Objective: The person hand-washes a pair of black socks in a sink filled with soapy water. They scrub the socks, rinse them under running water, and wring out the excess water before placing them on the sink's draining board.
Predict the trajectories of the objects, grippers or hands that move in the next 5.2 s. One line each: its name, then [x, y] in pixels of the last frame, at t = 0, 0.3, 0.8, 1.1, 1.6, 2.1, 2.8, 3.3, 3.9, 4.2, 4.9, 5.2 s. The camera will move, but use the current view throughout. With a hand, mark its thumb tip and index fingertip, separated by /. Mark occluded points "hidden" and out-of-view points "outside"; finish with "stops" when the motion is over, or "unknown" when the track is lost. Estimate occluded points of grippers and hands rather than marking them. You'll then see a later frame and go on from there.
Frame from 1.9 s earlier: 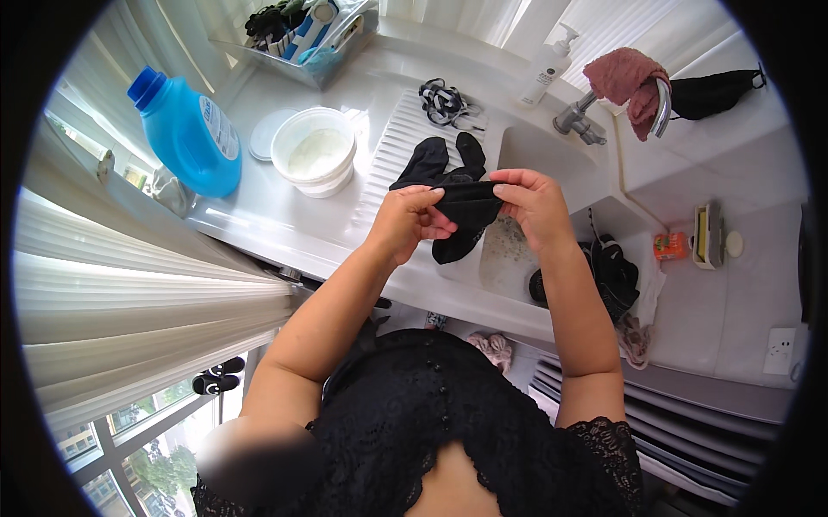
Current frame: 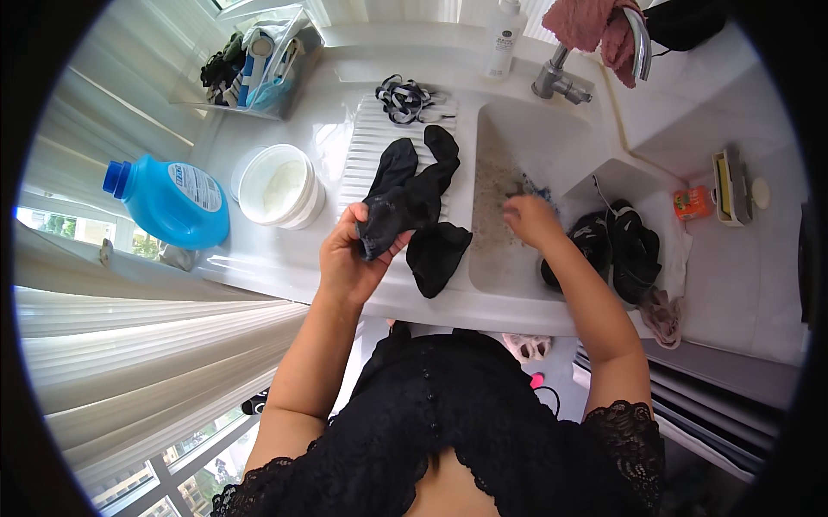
black sock: [402, 212] [419, 157] [414, 196] [409, 189] [409, 189] [409, 189] [409, 189] [409, 189] [409, 189] [409, 189] [393, 202] [379, 222]
black sock: [437, 255] [435, 261] [489, 223] [421, 249] [463, 224] [541, 296] [492, 274] [441, 260] [437, 209] [409, 223] [391, 253] [389, 256]
left hand: [362, 220]/[362, 215] [371, 159]/[384, 141] [376, 219]/[373, 202] [411, 205]/[432, 199] [471, 213]/[472, 201] [547, 278]/[558, 253] [505, 250]/[506, 256] [436, 215]/[461, 223] [389, 230]/[400, 213] [347, 226]/[367, 227] [349, 252]/[357, 247] [355, 220]/[371, 231]
right hand: [506, 226]/[505, 213] [442, 285]/[441, 257] [507, 200]/[493, 192] [450, 238]/[440, 212] [572, 253]/[571, 252] [604, 233]/[604, 227] [620, 209]/[617, 207] [562, 216]/[568, 210] [498, 159]/[503, 147] [481, 220]/[491, 208] [402, 191]/[399, 182] [389, 214]/[387, 206]

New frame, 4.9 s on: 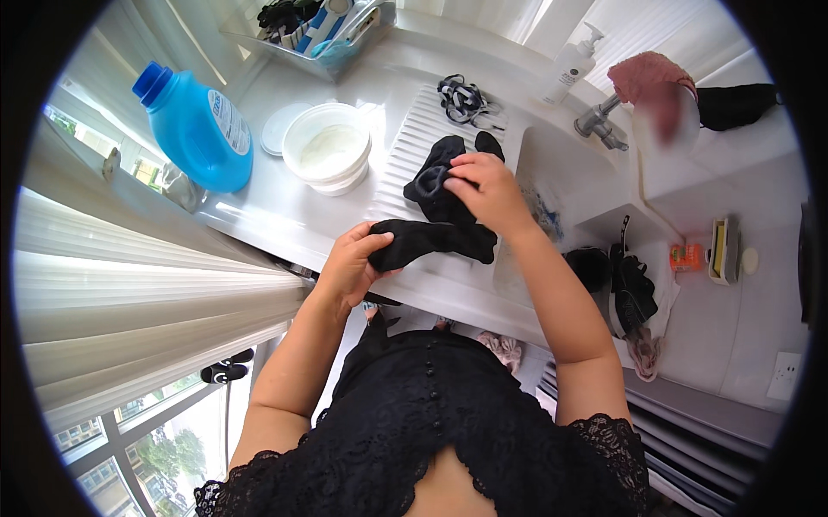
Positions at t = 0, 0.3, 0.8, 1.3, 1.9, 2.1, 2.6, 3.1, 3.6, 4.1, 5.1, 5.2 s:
black sock: [440, 193] [426, 208] [428, 207] [428, 210] [437, 207] [437, 210] [438, 207] [433, 207] [455, 215] [457, 223] [444, 218] [444, 218]
black sock: [433, 240] [435, 243] [424, 245] [425, 247] [437, 246] [436, 248] [437, 247] [433, 247] [446, 252] stops
left hand: [387, 231]/[394, 228] [406, 200]/[415, 215] [388, 210]/[396, 226] [387, 212]/[395, 227] [389, 215]/[397, 227] [393, 224]/[401, 225] [395, 230]/[404, 229] [395, 226]/[402, 227] [433, 224]/[424, 226] [417, 228]/[411, 229] [406, 223]/[416, 215] [406, 222]/[416, 215]
right hand: [453, 185]/[450, 175] [440, 203]/[438, 194] [448, 213]/[445, 204] [451, 217]/[451, 209] [522, 252]/[517, 249] [503, 215]/[504, 214] [494, 192]/[492, 193] [464, 211]/[463, 205] [486, 201]/[481, 196] [526, 223]/[525, 217] [481, 220]/[480, 208] [483, 213]/[482, 204]

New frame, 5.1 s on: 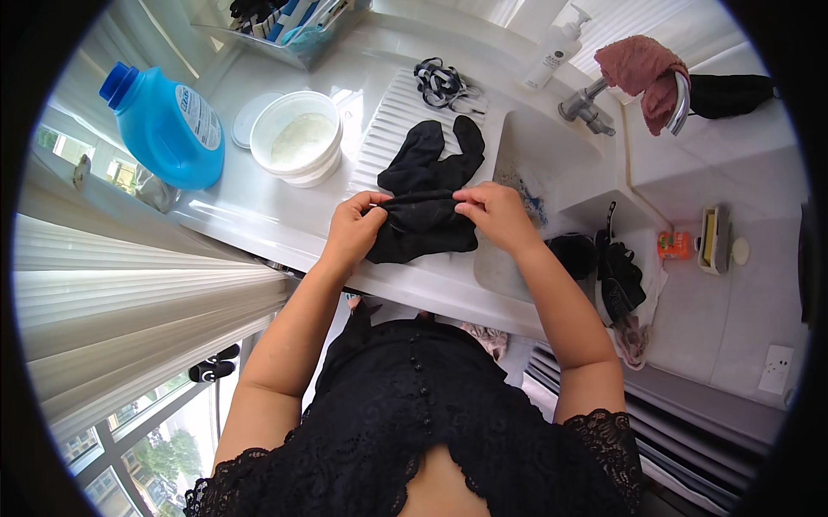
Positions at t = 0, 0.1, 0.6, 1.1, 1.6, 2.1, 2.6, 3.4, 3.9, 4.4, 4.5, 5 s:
black sock: [422, 207] [422, 207] [415, 211] [429, 206] [423, 209] [429, 207] [431, 207] [433, 205] [420, 217] [425, 194] [416, 198] [435, 191]
black sock: [423, 242] [423, 242] [423, 242] [423, 242] [423, 242] [423, 242] [423, 242] [423, 242] [423, 242] [420, 227] [422, 226] [439, 213]
left hand: [382, 213]/[393, 204] [382, 213]/[393, 205] [382, 211]/[393, 205] [382, 212]/[392, 205] [380, 211]/[390, 206] [381, 211]/[391, 206] [381, 214]/[390, 206] [392, 213]/[398, 206] [395, 211]/[399, 204] [378, 173]/[394, 175] [380, 165]/[398, 174] [434, 157]/[441, 162]
right hand: [460, 209]/[460, 195] [463, 201]/[461, 191] [443, 207]/[445, 198] [503, 176]/[503, 176] [462, 187]/[463, 183] [517, 203]/[516, 202] [510, 205]/[506, 194] [370, 121]/[365, 115] [310, 140]/[303, 137] [448, 146]/[444, 142] [436, 176]/[431, 165] [442, 219]/[455, 175]

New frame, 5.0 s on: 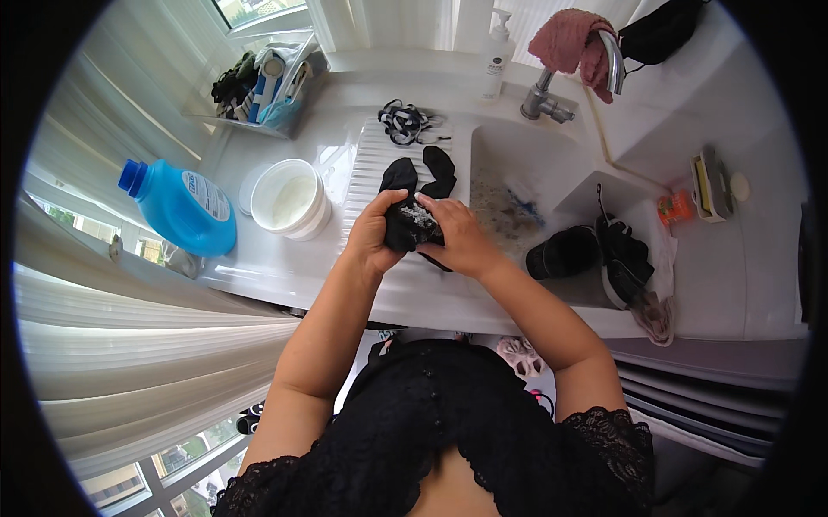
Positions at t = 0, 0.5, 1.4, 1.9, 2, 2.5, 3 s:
black sock: [411, 220] [498, 211] [501, 222] [504, 221] [517, 220] [490, 224] [508, 229]
black sock: [413, 238] [496, 229] [498, 236] [515, 237] [520, 236] [491, 229] [510, 246]
left hand: [401, 191]/[410, 193] [490, 195]/[506, 200] [495, 205]/[487, 211] [492, 210]/[506, 217] [497, 214]/[509, 210] [489, 205]/[503, 216] [505, 204]/[519, 210]
right hand: [425, 243]/[426, 201] [510, 201]/[512, 210] [504, 208]/[511, 216] [516, 226]/[513, 218] [534, 210]/[530, 210] [509, 221]/[513, 230] [515, 209]/[520, 219]

